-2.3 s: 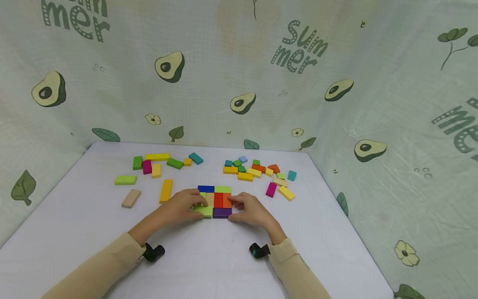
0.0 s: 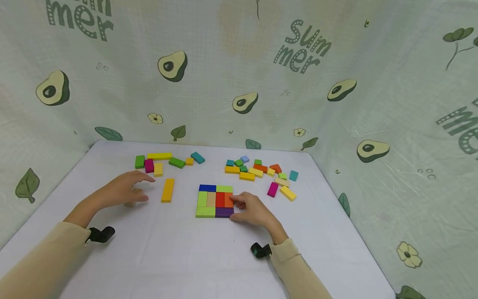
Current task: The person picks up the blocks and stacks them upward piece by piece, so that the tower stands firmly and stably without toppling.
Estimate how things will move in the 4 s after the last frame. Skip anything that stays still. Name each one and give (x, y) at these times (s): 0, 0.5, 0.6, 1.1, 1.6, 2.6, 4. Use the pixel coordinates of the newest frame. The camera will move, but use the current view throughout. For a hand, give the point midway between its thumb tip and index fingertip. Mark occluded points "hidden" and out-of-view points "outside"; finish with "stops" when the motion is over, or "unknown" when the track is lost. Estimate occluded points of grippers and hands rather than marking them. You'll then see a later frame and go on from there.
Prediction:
plain wooden block: (130, 203) (132, 197) (132, 197) (144, 194) (182, 191) (207, 198) (206, 198)
left hand: (150, 192) (134, 199) (133, 200) (146, 196) (185, 193) (210, 199) (209, 199)
right hand: (230, 210) (230, 210) (230, 209) (230, 210) (230, 210) (230, 209) (263, 188)

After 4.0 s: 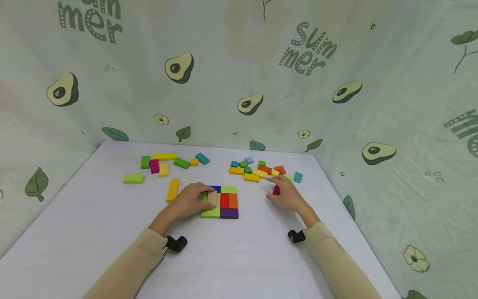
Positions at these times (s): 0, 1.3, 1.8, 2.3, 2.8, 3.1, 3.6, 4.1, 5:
magenta block: (276, 190) (277, 192) (259, 191) (237, 197) (231, 199) stops
left hand: (214, 200) (214, 200) (214, 200) (214, 200) (214, 200) (214, 200) (214, 200) (214, 200) (183, 185)
right hand: (268, 189) (277, 195) (259, 194) (236, 199) (230, 201) stops

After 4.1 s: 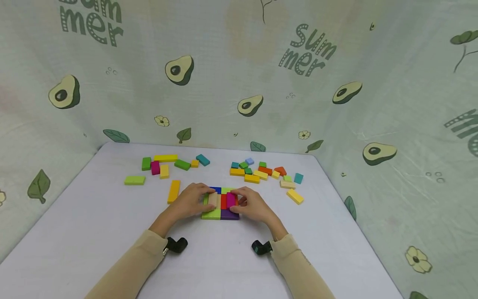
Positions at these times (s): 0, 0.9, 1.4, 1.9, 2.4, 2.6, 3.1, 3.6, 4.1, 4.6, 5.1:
long orange-yellow block: (173, 191) (173, 191) (175, 194) (175, 195) (180, 191) (189, 187) (218, 189) (223, 192) stops
left hand: (215, 202) (183, 186) (176, 194) (172, 196) (176, 194) (185, 191) (215, 193) stops

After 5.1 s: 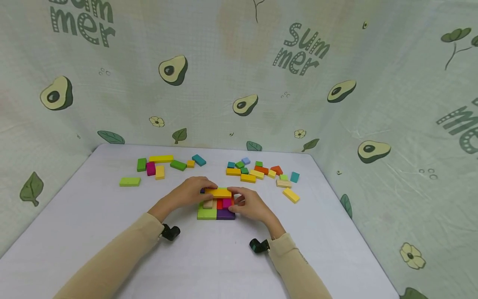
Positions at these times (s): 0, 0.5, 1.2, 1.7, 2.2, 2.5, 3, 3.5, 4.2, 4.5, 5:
long bright yellow block: (161, 159) (161, 159) (165, 158) (167, 161) (167, 160) (169, 157) (194, 180) (215, 198) stops
left hand: (215, 194) (183, 164) (163, 161) (161, 164) (160, 162) (164, 159) (191, 182) (213, 200) (219, 204) (217, 203) (212, 201)

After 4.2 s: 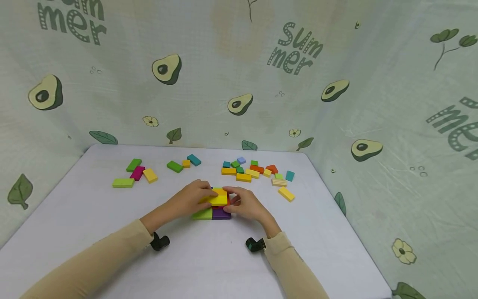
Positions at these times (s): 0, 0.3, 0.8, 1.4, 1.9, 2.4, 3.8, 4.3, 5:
pale yellow block: (150, 175) (150, 175) (150, 175) (150, 175) (150, 176) (151, 176) (154, 179) (166, 182) (199, 190)
left hand: (214, 203) (213, 203) (208, 201) (207, 201) (173, 178) (152, 180) (154, 181) (167, 185) (201, 192)

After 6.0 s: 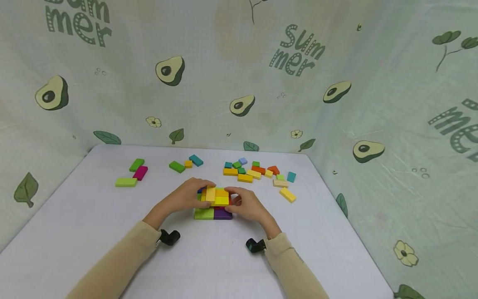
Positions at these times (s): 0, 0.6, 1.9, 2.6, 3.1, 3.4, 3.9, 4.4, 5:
short golden yellow block: (245, 178) (245, 178) (242, 185) (236, 186) (223, 194) stops
right hand: (225, 201) (227, 200) (241, 188) (237, 189) (222, 197) (220, 197) (219, 197) (230, 183) (232, 174)

